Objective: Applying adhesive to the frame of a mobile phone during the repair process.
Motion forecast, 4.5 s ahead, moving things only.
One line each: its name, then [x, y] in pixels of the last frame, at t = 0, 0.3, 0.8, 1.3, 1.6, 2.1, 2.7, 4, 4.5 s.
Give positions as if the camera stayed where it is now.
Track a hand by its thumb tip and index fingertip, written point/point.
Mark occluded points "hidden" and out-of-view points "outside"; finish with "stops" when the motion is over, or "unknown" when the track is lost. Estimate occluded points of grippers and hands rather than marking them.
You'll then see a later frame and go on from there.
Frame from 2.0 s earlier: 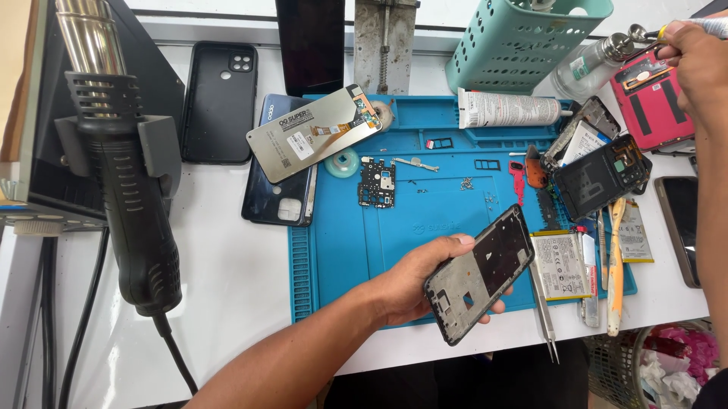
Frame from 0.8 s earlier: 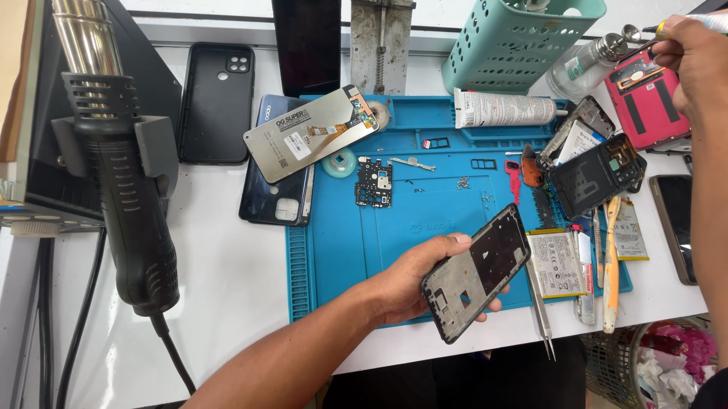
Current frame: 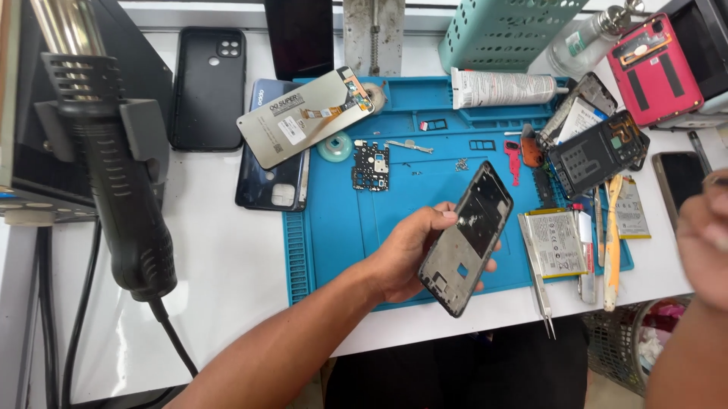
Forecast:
black and gray phone frame: [466, 239] [459, 219] [459, 231] [469, 246] [468, 246] [467, 248] stops
glue tube with yellow collar: [654, 164] [620, 276] [520, 280] [490, 300] [489, 297] [491, 297] [491, 293] stops
left hand: [454, 214]/[481, 218] [440, 216]/[480, 198] [441, 211]/[465, 237] [453, 224]/[446, 253] [452, 224]/[446, 248] [456, 225]/[441, 254] [459, 217]/[449, 256] [460, 221]/[457, 256] [459, 220]/[452, 263]

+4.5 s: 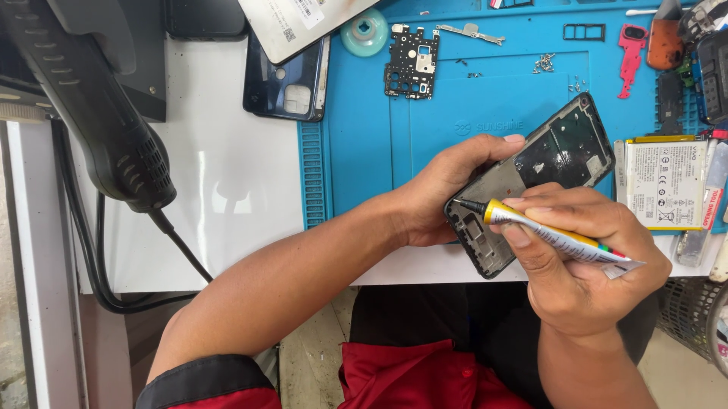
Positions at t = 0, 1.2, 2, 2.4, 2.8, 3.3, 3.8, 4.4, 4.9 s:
glue tube with yellow collar: [551, 235] [560, 229] [566, 227] [570, 225] [575, 222] [579, 218] [585, 214] [592, 211] [596, 208]
left hand: [519, 137]/[498, 195] [513, 136]/[518, 182] [515, 138]/[512, 185] [515, 138]/[516, 186] [513, 138]/[522, 184] [513, 137]/[530, 180] [512, 136]/[534, 179] [512, 138]/[535, 179] [511, 139]/[527, 179]
right hand: [512, 222]/[538, 212] [517, 214]/[546, 206] [526, 207]/[551, 204] [530, 205]/[554, 202] [532, 201]/[564, 200] [538, 198]/[568, 198] [544, 196]/[585, 195] [549, 191]/[588, 193] [553, 188]/[585, 192]

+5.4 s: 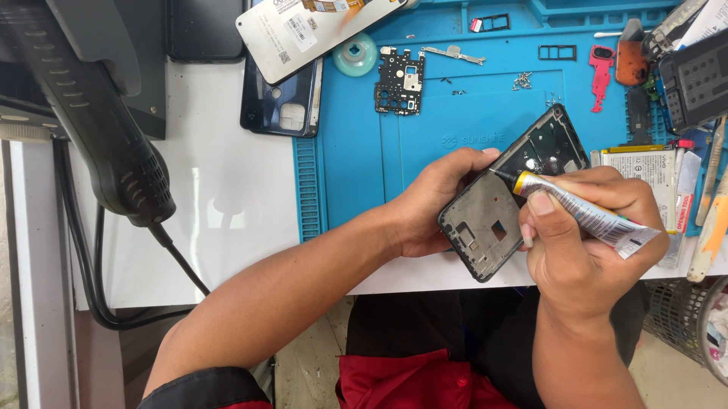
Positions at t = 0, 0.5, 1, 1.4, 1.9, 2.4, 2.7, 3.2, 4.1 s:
black and gray phone frame: [511, 195] [513, 193] [509, 210] [505, 215] [512, 207] [516, 207] [514, 207] [506, 213] [505, 212]
glue tube with yellow collar: [579, 211] [584, 209] [606, 217] [595, 217] [636, 226] [666, 211] [622, 234] [570, 239] [570, 230]
left hand: [497, 151]/[507, 187] [496, 154]/[508, 190] [506, 159]/[549, 204] [499, 158]/[532, 201] [493, 181]/[554, 181] [506, 170]/[558, 186] [504, 168]/[547, 207] [505, 166]/[534, 203] [503, 164]/[531, 201]
right hand: [538, 191]/[566, 198] [546, 188]/[575, 197] [561, 194]/[588, 188] [555, 203]/[582, 192] [612, 212]/[641, 210] [639, 198]/[662, 193] [595, 218]/[629, 216] [536, 226]/[565, 225] [540, 211]/[563, 212]

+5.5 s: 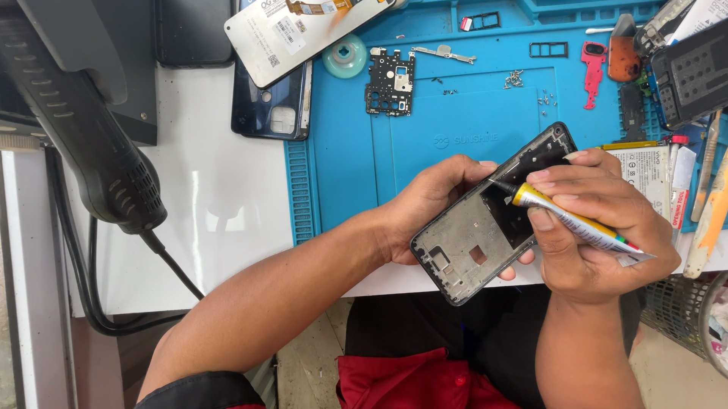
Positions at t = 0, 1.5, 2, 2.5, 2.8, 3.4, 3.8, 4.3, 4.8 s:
glue tube with yellow collar: [574, 222] [587, 216] [590, 214] [594, 213] [596, 211] [604, 210] [610, 208] [617, 206] [623, 202]
left hand: [494, 168]/[524, 205] [498, 171]/[538, 199] [500, 172]/[542, 205] [499, 176]/[538, 201] [499, 173]/[535, 206] [498, 174]/[541, 210] [500, 172]/[544, 212] [501, 177]/[545, 204] [503, 176]/[548, 209]
right hand: [540, 203]/[560, 204] [548, 198]/[569, 194] [556, 195]/[573, 193] [561, 191]/[584, 192] [563, 191]/[590, 192] [568, 189]/[598, 188] [574, 185]/[619, 189] [581, 181]/[632, 192] [585, 177]/[625, 187]

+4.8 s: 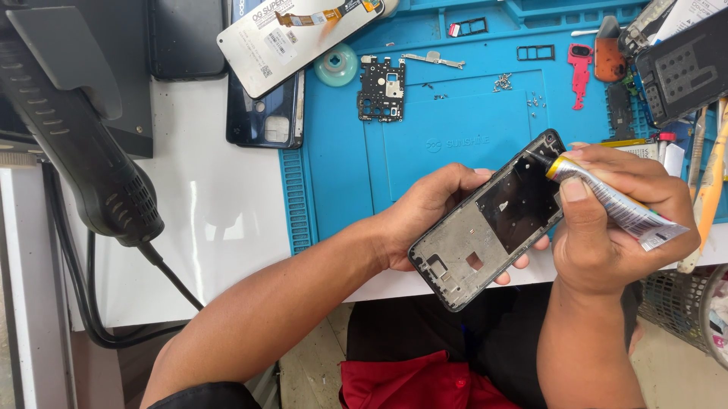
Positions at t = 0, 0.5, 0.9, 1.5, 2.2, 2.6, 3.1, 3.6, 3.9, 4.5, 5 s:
glue tube with yellow collar: [611, 199] [617, 196] [621, 195] [625, 193] [631, 190] [633, 190] [637, 188] [639, 190] stops
right hand: [573, 175]/[612, 184] [579, 173]/[620, 181] [585, 171]/[622, 179] [591, 170]/[626, 178] [598, 166]/[634, 174] [600, 167]/[632, 170] [603, 165]/[636, 170] [605, 167]/[640, 174] [607, 170]/[643, 176] stops

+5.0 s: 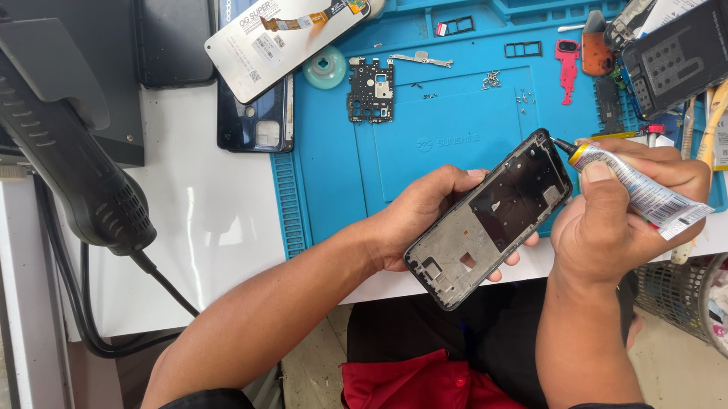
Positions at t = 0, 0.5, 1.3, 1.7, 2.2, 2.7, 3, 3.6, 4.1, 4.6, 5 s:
black and gray phone frame: [488, 219] [487, 217] [486, 214] [487, 214] [502, 237] [512, 248] [511, 247] [467, 141] [451, 133] [489, 162] [516, 190]
glue tube with yellow collar: [632, 186] [633, 187] [639, 189] [657, 189] outside outside outside [658, 205] [583, 196] [633, 186] [680, 195]
left hand: [482, 176]/[533, 203] [482, 173]/[535, 199] [480, 171]/[533, 197] [481, 171]/[535, 196] [484, 198]/[558, 200] [499, 205]/[564, 217] [499, 205]/[563, 212] [425, 113]/[503, 102] [405, 117]/[477, 76] [411, 120]/[487, 126] [440, 150]/[511, 166]
right hand: [595, 167]/[631, 171] [596, 169]/[632, 171] [599, 170]/[634, 172] [625, 175]/[657, 181] outside outside outside [627, 216]/[632, 197] [556, 211]/[551, 193] [594, 191]/[594, 181] [638, 202]/[639, 191]

